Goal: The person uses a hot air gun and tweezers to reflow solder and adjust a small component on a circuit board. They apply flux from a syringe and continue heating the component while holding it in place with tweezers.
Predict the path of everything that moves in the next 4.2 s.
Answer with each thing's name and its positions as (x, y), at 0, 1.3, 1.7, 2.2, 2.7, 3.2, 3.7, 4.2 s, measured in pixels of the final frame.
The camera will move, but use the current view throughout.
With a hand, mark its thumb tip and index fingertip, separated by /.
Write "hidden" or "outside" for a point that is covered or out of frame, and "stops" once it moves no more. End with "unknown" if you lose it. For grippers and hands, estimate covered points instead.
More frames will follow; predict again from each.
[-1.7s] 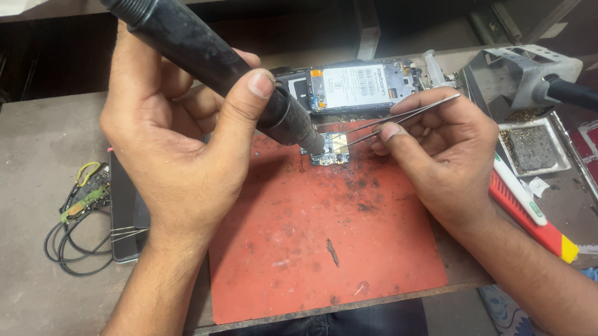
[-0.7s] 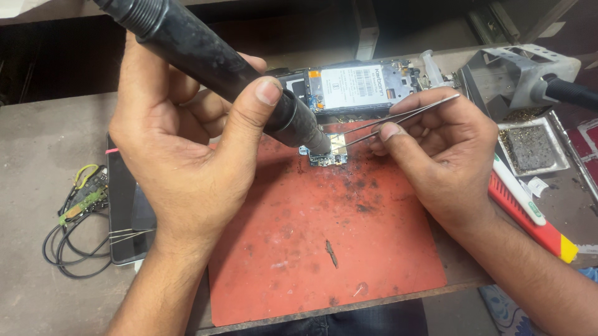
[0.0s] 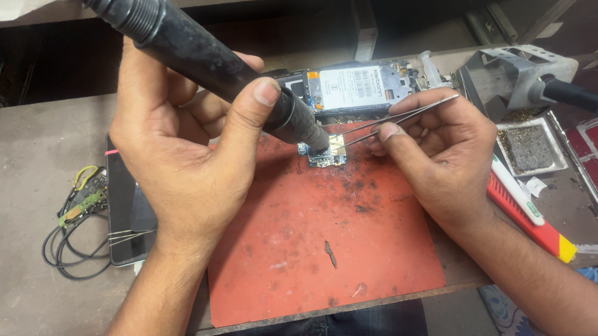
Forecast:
left hand: (264, 76)/(193, 8) (257, 76)/(181, 6) (256, 75)/(182, 5) (257, 81)/(181, 9) (267, 84)/(194, 14) (269, 83)/(201, 17) (270, 80)/(195, 12) (268, 80)/(186, 3)

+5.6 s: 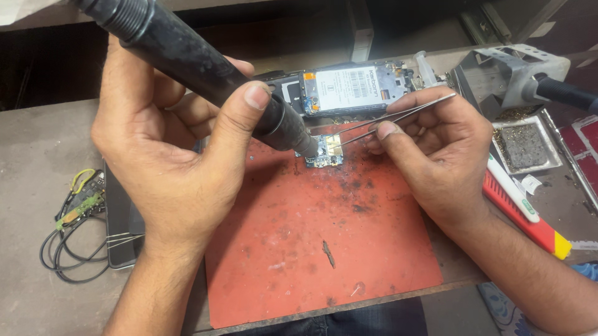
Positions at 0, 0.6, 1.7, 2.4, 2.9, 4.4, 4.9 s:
black hot air gun: (209, 75) (210, 70) (215, 75) (214, 72) (213, 69) (225, 78) (217, 74)
left hand: (254, 83)/(177, 11) (260, 77)/outside (259, 85)/outside (264, 83)/outside (262, 80)/outside (269, 86)/outside (263, 85)/outside

